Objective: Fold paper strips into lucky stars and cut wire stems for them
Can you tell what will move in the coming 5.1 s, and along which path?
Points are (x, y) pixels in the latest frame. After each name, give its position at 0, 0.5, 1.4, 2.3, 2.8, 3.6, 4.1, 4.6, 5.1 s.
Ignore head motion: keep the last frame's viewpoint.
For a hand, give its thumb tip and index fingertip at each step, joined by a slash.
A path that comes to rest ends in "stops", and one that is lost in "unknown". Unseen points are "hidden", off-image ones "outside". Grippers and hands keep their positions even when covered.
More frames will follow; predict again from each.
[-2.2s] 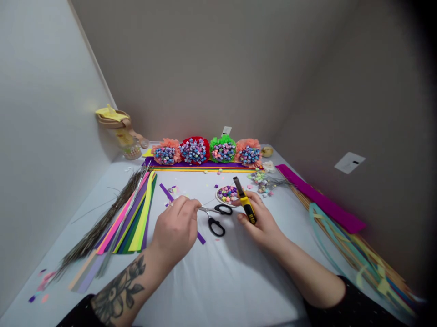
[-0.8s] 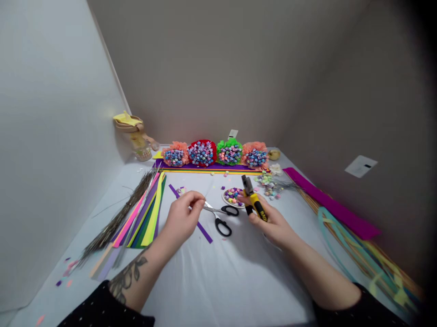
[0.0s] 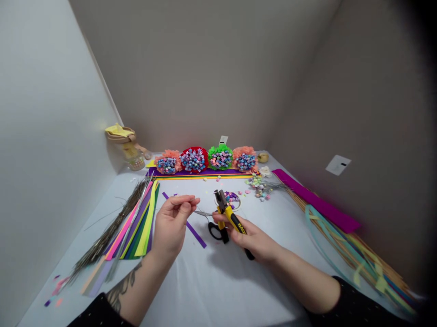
thin wire stem: (196, 202) (203, 209) (208, 213) (204, 214) (203, 211) stops
left hand: (190, 202)/(188, 201) (201, 209)/(200, 208) (204, 216)/(204, 216) (199, 209)/(194, 210) (196, 211)/(196, 214) (193, 206)/(190, 209) stops
right hand: (231, 232)/(216, 217) (231, 226)/(221, 222) (228, 227)/(227, 219) (238, 233)/(217, 230) (233, 230)/(214, 221) stops

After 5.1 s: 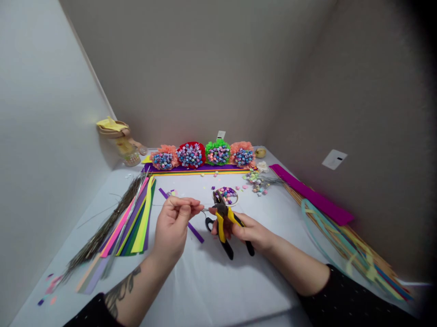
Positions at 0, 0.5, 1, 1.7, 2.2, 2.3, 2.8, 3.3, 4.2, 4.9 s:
yellow and black pliers: (227, 220) (227, 221) (227, 220) (227, 220) (228, 221) (228, 218) (229, 217) (245, 199) (295, 217) (226, 240)
thin wire stem: (199, 206) (199, 206) (199, 206) (198, 206) (199, 207) (199, 208) (192, 207) (180, 196) (186, 203) (191, 205)
left hand: (189, 203)/(186, 206) (190, 203)/(188, 206) (189, 202)/(187, 205) (189, 203)/(188, 205) (189, 204)/(188, 206) (190, 204)/(188, 207) (189, 206)/(186, 209) (176, 195)/(174, 196) (187, 199)/(184, 202) (184, 200)/(182, 204)
right hand: (234, 227)/(211, 214) (234, 228)/(211, 217) (235, 228)/(211, 218) (235, 229)/(211, 218) (237, 232)/(216, 225) (236, 230)/(218, 227) (222, 230)/(220, 219) (237, 208)/(234, 201) (292, 229)/(284, 223) (219, 251)/(215, 249)

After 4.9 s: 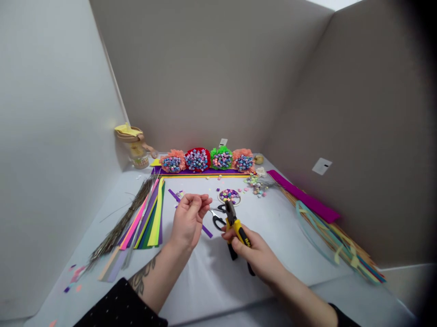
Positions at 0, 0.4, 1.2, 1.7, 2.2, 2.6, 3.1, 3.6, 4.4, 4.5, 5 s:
yellow and black pliers: (236, 230) (237, 224) (234, 221) (235, 228) (236, 226) (235, 221) (236, 220) (233, 222) (233, 221) (234, 219) (234, 223)
thin wire stem: (206, 200) (206, 203) (204, 206) (196, 208) (189, 205) (194, 200) (200, 199) (201, 200) stops
left hand: (202, 196)/(198, 200) (204, 206)/(205, 205) (205, 207)/(206, 208) (203, 206)/(203, 209) (198, 202)/(198, 203) stops
right hand: (232, 238)/(227, 239) (231, 234)/(225, 230) (229, 230)/(227, 231) (231, 234)/(229, 242) (231, 234)/(227, 234) (228, 229)/(225, 230) (229, 229)/(224, 228) (227, 228)/(223, 230) stops

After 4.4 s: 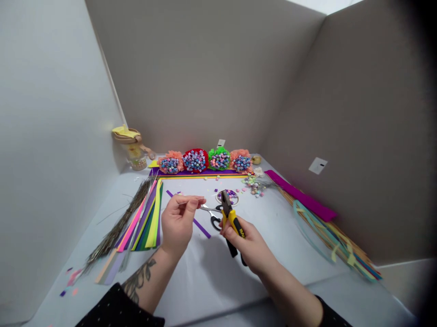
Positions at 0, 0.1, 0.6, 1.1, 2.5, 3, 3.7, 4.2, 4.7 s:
yellow and black pliers: (231, 221) (232, 219) (232, 223) (247, 213) (276, 226) stops
thin wire stem: (200, 200) (201, 199) (202, 200) (198, 196) (209, 215) hidden hidden hidden hidden
bunch of yellow and lime paper strips: (154, 223) (154, 223) (154, 223) (154, 223) (154, 223) (154, 223) (153, 229) (161, 225) (192, 224)
bunch of purple, green and gold paper strips: (144, 222) (144, 222) (144, 222) (144, 222) (144, 222) (144, 222) (144, 222) (164, 214) (161, 219)
left hand: (195, 200)/(196, 201) (193, 198)/(194, 201) (194, 200)/(194, 202) (193, 195)/(193, 198) (219, 219)/(216, 223) (171, 203)/(163, 205) (166, 195)/(157, 194) (173, 187)/(168, 189) unknown
right hand: (225, 226)/(223, 230) (225, 227)/(225, 231) (226, 228)/(224, 232) (242, 223)/(242, 227) (238, 200)/(229, 198) (226, 211)/(218, 211) (228, 226)/(217, 224) (226, 225)/(216, 219) (218, 214)/(211, 211)

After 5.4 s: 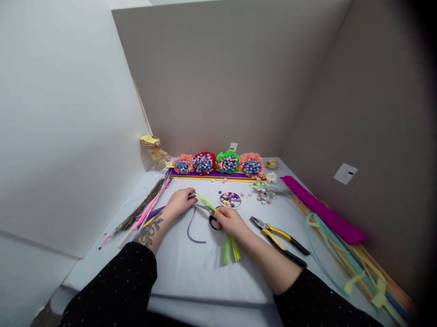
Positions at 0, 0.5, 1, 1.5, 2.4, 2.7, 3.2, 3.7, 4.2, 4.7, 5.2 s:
bunch of yellow and lime paper strips: (224, 223) (219, 214) (230, 215) (233, 209) (208, 209) (212, 243) (210, 246) stops
purple paper strip: (190, 223) (202, 224) (197, 198) (201, 191) (192, 189) stops
left hand: (196, 201)/(198, 193) (194, 194)/(196, 192) (185, 184)/(186, 184) (199, 189)/(201, 189) (202, 193)/(201, 191) (215, 211)/(216, 207) (218, 214)/(221, 206) (216, 219)/(224, 209) (216, 219)/(220, 210) (216, 217)/(219, 209) (219, 219)/(221, 209)
right hand: (214, 213)/(212, 219) (218, 212)/(218, 222) (223, 207)/(222, 217) (227, 199)/(222, 205) (211, 220)/(216, 221) (215, 208)/(220, 213) (215, 211)/(219, 215) stops

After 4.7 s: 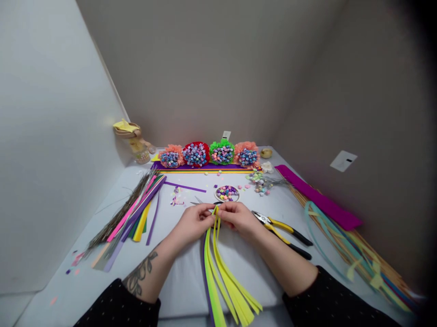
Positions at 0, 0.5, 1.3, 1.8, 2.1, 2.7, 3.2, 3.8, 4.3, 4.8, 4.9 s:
bunch of yellow and lime paper strips: (221, 268) (219, 269) (207, 268) (207, 263) (208, 263) (202, 259) (206, 259) (202, 254) (202, 253) (202, 259) (201, 263)
pair of yellow paper strips: hidden (243, 258) (244, 253) (252, 247) (252, 247) (233, 248) (229, 239) (235, 235) (234, 251) (237, 259) (239, 258)
left hand: (216, 217)/(218, 208) (220, 220)/(219, 208) (220, 222)/(221, 206) (221, 219)/(219, 205) (223, 220)/(219, 202) (211, 217)/(215, 199) (211, 216)/(217, 200) (206, 210)/(211, 197) (205, 210)/(213, 200) (212, 216)/(221, 201) (213, 215)/(221, 204)
right hand: (216, 213)/(220, 218) (217, 212)/(220, 216) (217, 213)/(220, 216) (219, 211)/(224, 215) (221, 211)/(225, 216) (211, 215)/(215, 214) (212, 215)/(216, 210) (219, 209)/(224, 206) (232, 191)/(218, 205) (218, 214)/(220, 216) (219, 215)/(220, 218)

